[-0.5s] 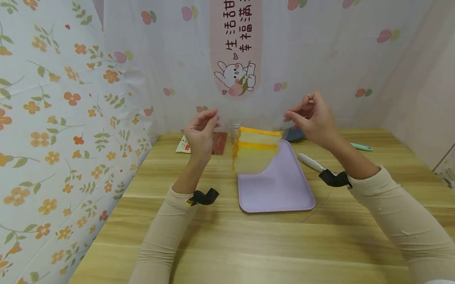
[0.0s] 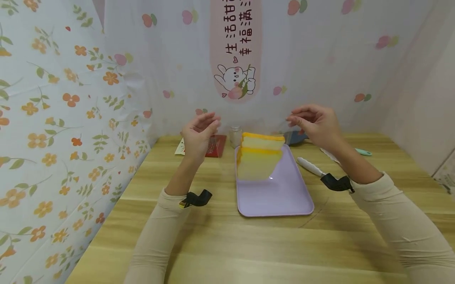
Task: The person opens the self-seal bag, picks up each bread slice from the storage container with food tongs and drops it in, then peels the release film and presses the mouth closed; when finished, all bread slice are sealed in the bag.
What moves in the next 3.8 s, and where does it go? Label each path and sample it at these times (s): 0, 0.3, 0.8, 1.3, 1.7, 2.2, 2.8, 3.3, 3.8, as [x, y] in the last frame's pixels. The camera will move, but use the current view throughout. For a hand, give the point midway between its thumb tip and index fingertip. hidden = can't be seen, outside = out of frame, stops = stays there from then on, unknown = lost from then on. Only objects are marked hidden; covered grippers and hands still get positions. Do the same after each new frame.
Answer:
left hand: [219, 117] [220, 122] [221, 129] [219, 129] [218, 126] [218, 120] [217, 117] [221, 115] [221, 112]
right hand: [294, 117] [297, 117] [303, 122] [306, 122] [312, 118] [310, 118] [309, 118] [308, 117] [301, 130]

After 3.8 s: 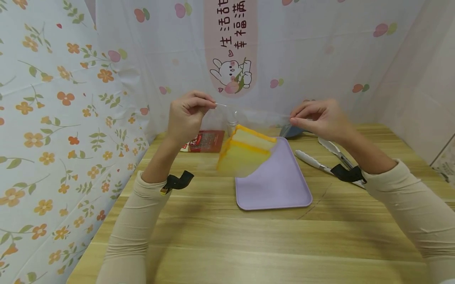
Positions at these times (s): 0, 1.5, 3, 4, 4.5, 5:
clear self-seal bag with bread slices: [245, 148] [236, 159] [229, 158] [230, 158] [226, 158] [223, 160]
left hand: [216, 106] [232, 115] [223, 107] [206, 125] [196, 133] [195, 140]
right hand: [296, 123] [254, 124] [258, 138] [277, 137] [264, 132] [251, 141]

